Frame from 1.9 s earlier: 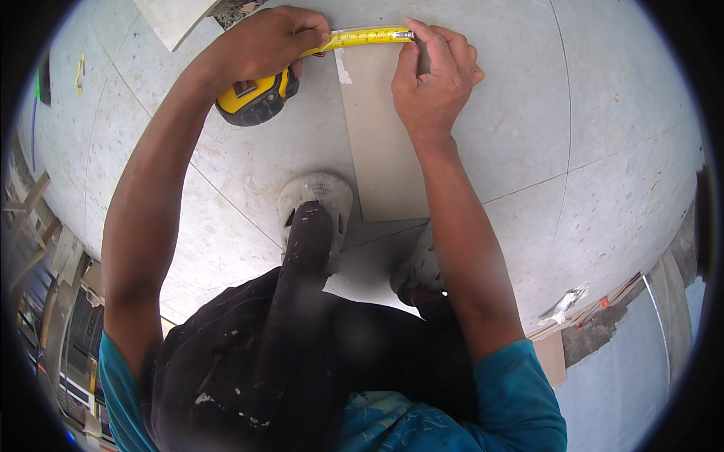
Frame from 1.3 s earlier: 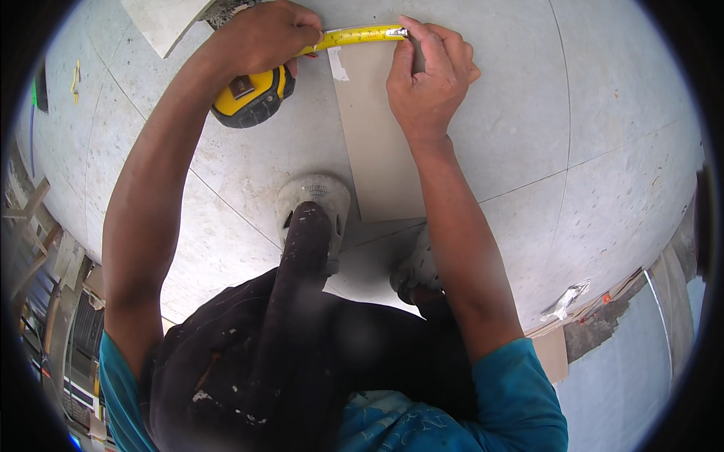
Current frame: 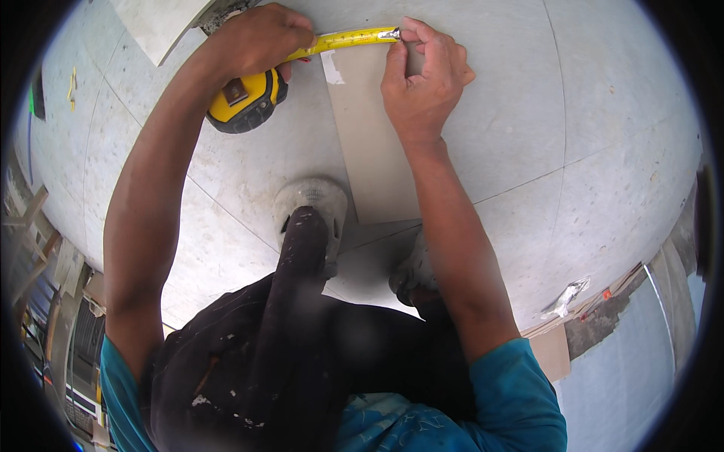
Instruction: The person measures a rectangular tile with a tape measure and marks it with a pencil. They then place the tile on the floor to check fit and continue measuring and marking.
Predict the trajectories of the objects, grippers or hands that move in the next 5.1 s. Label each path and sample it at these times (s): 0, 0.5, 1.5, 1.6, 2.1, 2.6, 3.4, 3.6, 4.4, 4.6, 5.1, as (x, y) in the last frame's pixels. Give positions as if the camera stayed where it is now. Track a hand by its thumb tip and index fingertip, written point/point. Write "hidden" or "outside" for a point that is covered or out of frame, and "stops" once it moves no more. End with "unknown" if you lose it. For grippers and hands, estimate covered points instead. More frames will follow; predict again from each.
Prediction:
right hand: (399, 48)/(397, 32) (396, 51)/(394, 37) (394, 48)/(390, 39) (392, 48)/(389, 41) (388, 50)/(387, 42) (387, 49)/(385, 39) (383, 41)/(383, 36) (383, 48)/(385, 43) (384, 43)/(383, 42) (385, 48)/(384, 44) (386, 49)/(387, 47)

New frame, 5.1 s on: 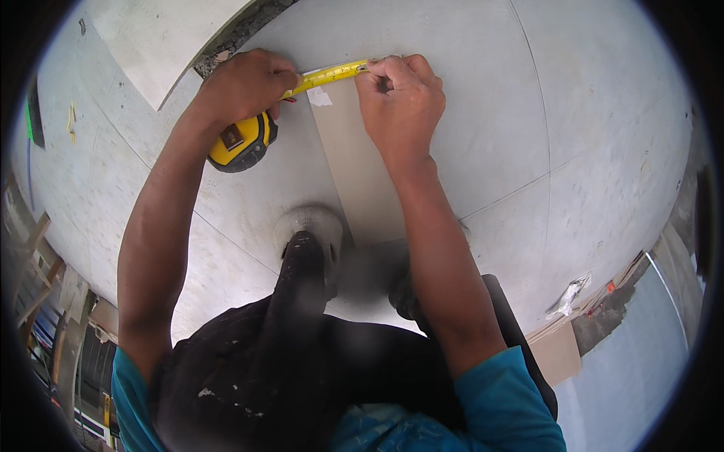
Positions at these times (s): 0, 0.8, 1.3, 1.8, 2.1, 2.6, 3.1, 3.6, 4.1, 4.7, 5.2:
yellow and black tape measure: (242, 141) (246, 143) (240, 144) (204, 202) (196, 225) (175, 274) (121, 280) (58, 290) (44, 287) (33, 283) (30, 285)
rectangular beige tile: (362, 156) (362, 156) (362, 156) (371, 155) (376, 160) (433, 160) (436, 146) stops
red and black pencil: (288, 99) (292, 103) (293, 101) (248, 132) (229, 155) hidden hidden hidden hidden hidden hidden
left hand: (291, 79)/(285, 93) (293, 81)/(288, 90) (294, 83)/(288, 97) (218, 105)/(227, 131) (195, 133)/(207, 156) (180, 190)/(188, 211) (143, 184)/(131, 205) (70, 177)/(64, 207) (63, 166)/(61, 192) (52, 174)/(54, 170) (48, 167)/(49, 161)
right hand: (370, 81)/(371, 81) (372, 81)/(373, 81) (378, 81)/(384, 62) (332, 124)/(403, 75) (333, 121)/(402, 75) (356, 107)/(398, 74) (204, 114)/(193, 138) (200, 87)/(185, 107) (196, 87)/(181, 103) (190, 95)/(176, 104) (191, 98)/(176, 106)

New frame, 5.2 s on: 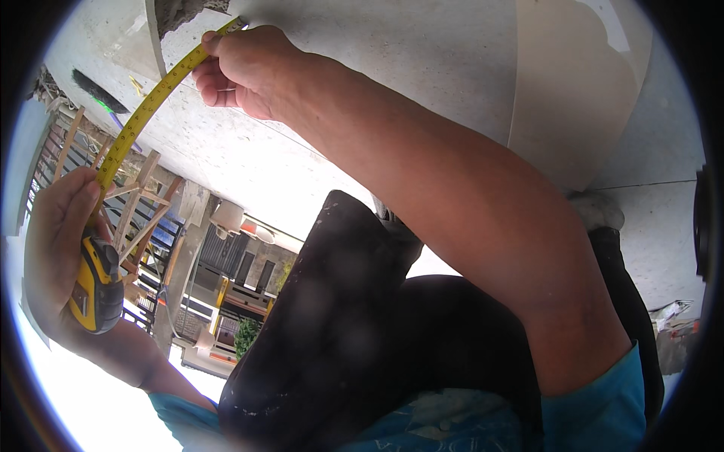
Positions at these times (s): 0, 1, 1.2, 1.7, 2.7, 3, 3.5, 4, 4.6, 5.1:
yellow and black tape measure: (96, 282) (95, 286) (95, 279) (97, 268) (226, 150) (254, 161) (259, 229) (242, 273) (321, 160) (372, 145)
rectangular beige tile: (577, 90) (577, 90) (577, 90) (577, 90) (573, 36) (602, 3) (602, 141) stops
red and black pencil: hidden hidden hidden hidden (265, 47) (314, 80) hidden hidden hidden hidden
left hand: (88, 190)/(92, 177) (86, 192)/(91, 182) (89, 185)/(95, 177) (96, 177)/(105, 189) (181, 14)/(255, 44) (303, 62)/(309, 104) (313, 187)/(317, 211) (257, 236)/(283, 243) (433, 74)/(384, 109) (476, 105)/(428, 119)
right hand: (214, 42)/(202, 57) (223, 37)/(211, 55) (222, 34)/(209, 52) (220, 34)/(209, 50) (513, 35)/(633, 45) unknown

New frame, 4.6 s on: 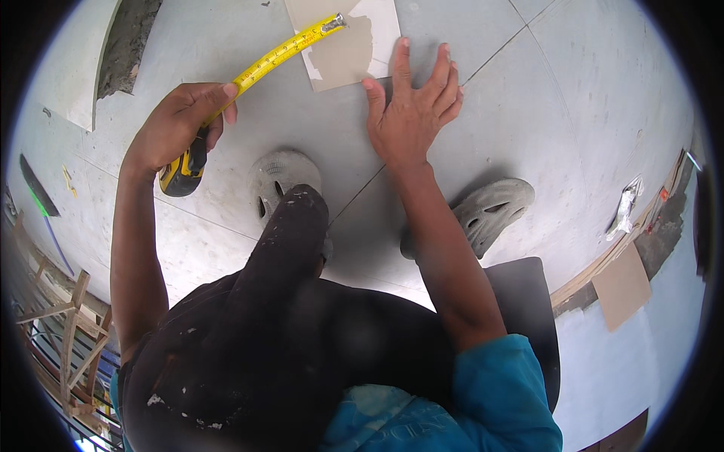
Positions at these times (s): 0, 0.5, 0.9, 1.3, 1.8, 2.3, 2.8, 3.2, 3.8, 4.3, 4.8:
yellow and black tape measure: (185, 166) (225, 163) (226, 162) (239, 164) (241, 167) stops
left hand: (237, 85)/(223, 126) (286, 107)/(262, 136) (302, 99)/(274, 129) (312, 97)/(291, 121) (310, 96)/(299, 114) (309, 93)/(299, 110) (310, 93)/(295, 114) stops
right hand: (379, 80)/(413, 49) (392, 104)/(396, 87) (396, 90)/(394, 75) (401, 92)/(395, 73) (399, 93)/(392, 77) (397, 92)/(390, 76) (396, 91)/(389, 75) (396, 89)/(390, 74) (395, 91)/(389, 75) (396, 95)/(393, 80) (392, 102)/(390, 88)

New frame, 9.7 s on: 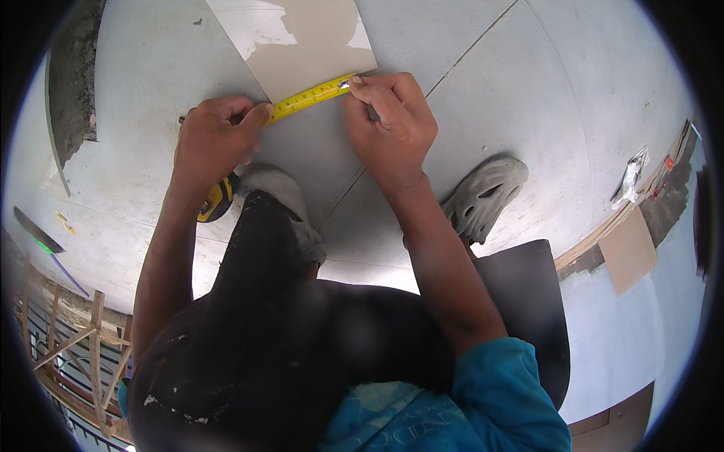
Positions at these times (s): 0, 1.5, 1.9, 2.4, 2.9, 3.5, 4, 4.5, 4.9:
yellow and black tape measure: (217, 199) (219, 196) (210, 195) (218, 194) (219, 196) (219, 194) (214, 195) (217, 233) (211, 216)
left hand: (266, 106)/(256, 124) (267, 107)/(259, 125) (260, 101)/(252, 121) (267, 104)/(258, 123) (269, 107)/(259, 126) (268, 104)/(262, 120) (266, 105)/(259, 124) (257, 145)/(253, 176) (251, 124)/(241, 160)
right hand: (356, 88)/(357, 89) (352, 82)/(354, 87) (349, 78)/(350, 79) (351, 81)/(351, 81) (355, 83)/(355, 82) (357, 80)/(355, 79) (356, 82)/(354, 80) (347, 101)/(341, 97) (348, 95)/(352, 86)

